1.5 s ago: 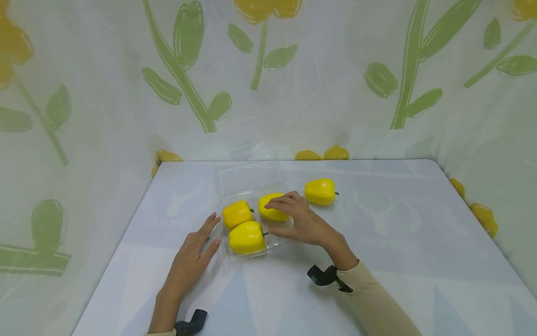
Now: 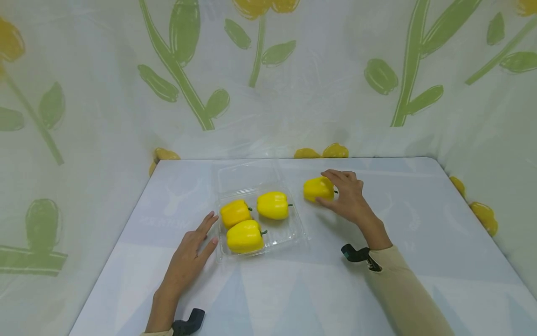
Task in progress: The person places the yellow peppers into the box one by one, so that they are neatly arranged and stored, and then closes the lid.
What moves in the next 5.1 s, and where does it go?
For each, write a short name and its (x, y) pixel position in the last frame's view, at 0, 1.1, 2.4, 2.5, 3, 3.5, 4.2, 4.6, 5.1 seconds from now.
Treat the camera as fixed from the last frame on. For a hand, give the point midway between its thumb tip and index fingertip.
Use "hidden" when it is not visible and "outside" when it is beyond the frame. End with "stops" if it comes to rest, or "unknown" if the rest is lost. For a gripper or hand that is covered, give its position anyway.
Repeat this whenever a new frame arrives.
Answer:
yellow bell pepper: (318, 189) (319, 190) (321, 195) (320, 196) (311, 203) (303, 209) (287, 216) (283, 222) (280, 223)
right hand: (317, 188) (323, 189) (326, 196) (325, 196) (317, 204) (307, 210) (292, 217) (288, 221) (285, 223)

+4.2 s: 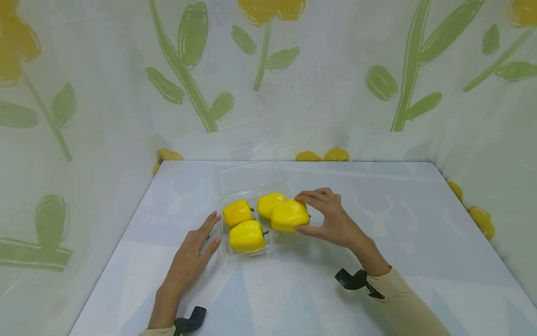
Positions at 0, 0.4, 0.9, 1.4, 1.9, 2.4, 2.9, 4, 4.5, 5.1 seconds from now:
yellow bell pepper: (289, 216) (285, 221) (283, 223) (283, 224) (280, 225) stops
right hand: (294, 216) (290, 221) (287, 223) (286, 224) (284, 224) (286, 227) (286, 228) (287, 228) (298, 204) (298, 191)

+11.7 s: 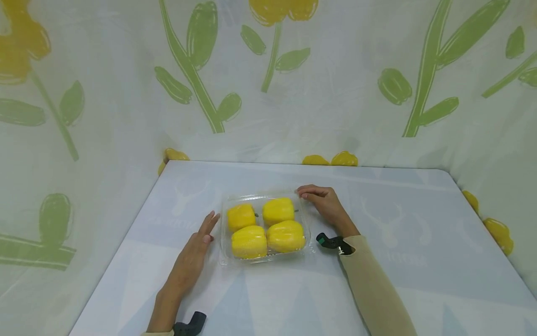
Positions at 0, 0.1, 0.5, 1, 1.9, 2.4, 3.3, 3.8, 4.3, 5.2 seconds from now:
right hand: (299, 194) (298, 195) (299, 194) (301, 193) (306, 207) (307, 213) (310, 223) (311, 228) (312, 232) (310, 248)

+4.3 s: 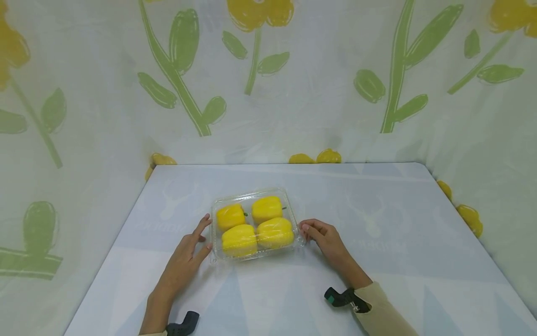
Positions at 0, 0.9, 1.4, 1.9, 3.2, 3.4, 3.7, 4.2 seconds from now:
left hand: (209, 232) (209, 232) (208, 232) (209, 232) (206, 233) (208, 236) (211, 249) (212, 262)
right hand: (300, 227) (298, 242) (299, 247) (296, 240) (295, 227) stops

